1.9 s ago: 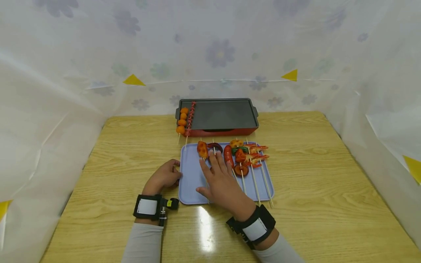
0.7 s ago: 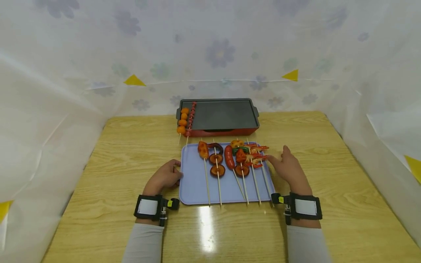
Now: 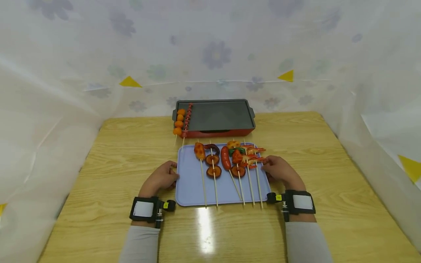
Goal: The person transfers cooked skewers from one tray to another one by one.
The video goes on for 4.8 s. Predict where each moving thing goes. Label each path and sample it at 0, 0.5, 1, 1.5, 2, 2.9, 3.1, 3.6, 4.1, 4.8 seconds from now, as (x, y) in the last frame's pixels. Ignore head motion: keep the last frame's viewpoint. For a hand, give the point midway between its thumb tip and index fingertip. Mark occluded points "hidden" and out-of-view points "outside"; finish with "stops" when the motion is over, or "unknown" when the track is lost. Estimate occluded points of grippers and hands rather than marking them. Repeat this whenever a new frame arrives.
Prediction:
red meat chunk skewer: (187, 121) (187, 121) (187, 121) (187, 121) (187, 121) (187, 120) (187, 119) (188, 118) (199, 112) (201, 121)
left hand: (180, 172) (179, 171) (167, 139) (188, 134) (185, 135) (185, 139) (186, 138) (187, 139) (193, 142) (195, 159)

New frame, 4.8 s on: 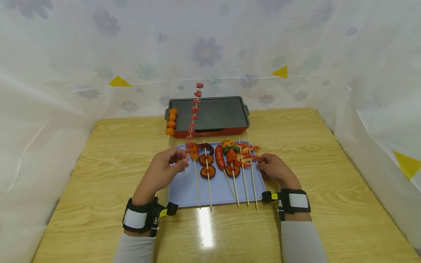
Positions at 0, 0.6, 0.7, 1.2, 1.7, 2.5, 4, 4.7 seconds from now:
red meat chunk skewer: (193, 121) (197, 131) (197, 131) (206, 152) (204, 174) (181, 150) (185, 166) (185, 165)
left hand: (188, 160) (188, 171) (188, 171) (190, 184) (188, 194) (179, 186) (185, 196) (184, 189)

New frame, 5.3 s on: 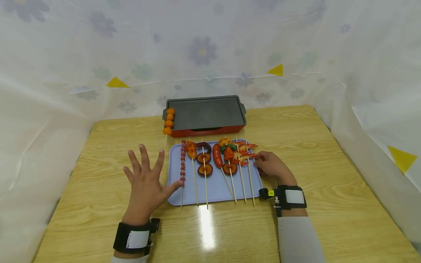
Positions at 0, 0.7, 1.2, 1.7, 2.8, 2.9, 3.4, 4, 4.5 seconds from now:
orange meatball skewer: (169, 121) (169, 121) (169, 121) (169, 121) (167, 122) (168, 123) (182, 129) (198, 140) (207, 148)
left hand: (174, 167) (164, 149) (166, 137) (168, 143) (168, 149) (168, 149) (172, 153) (184, 162) (185, 166)

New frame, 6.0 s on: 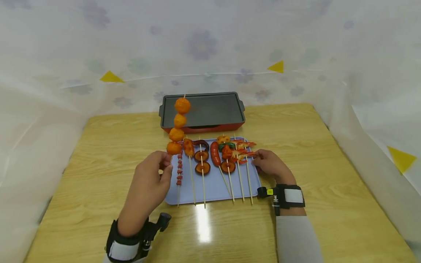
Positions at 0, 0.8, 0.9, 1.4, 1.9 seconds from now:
orange meatball skewer: (178, 127) (169, 149) (169, 151) (172, 159) (173, 159)
left hand: (173, 164) (169, 179) (170, 181) (171, 186) (173, 187)

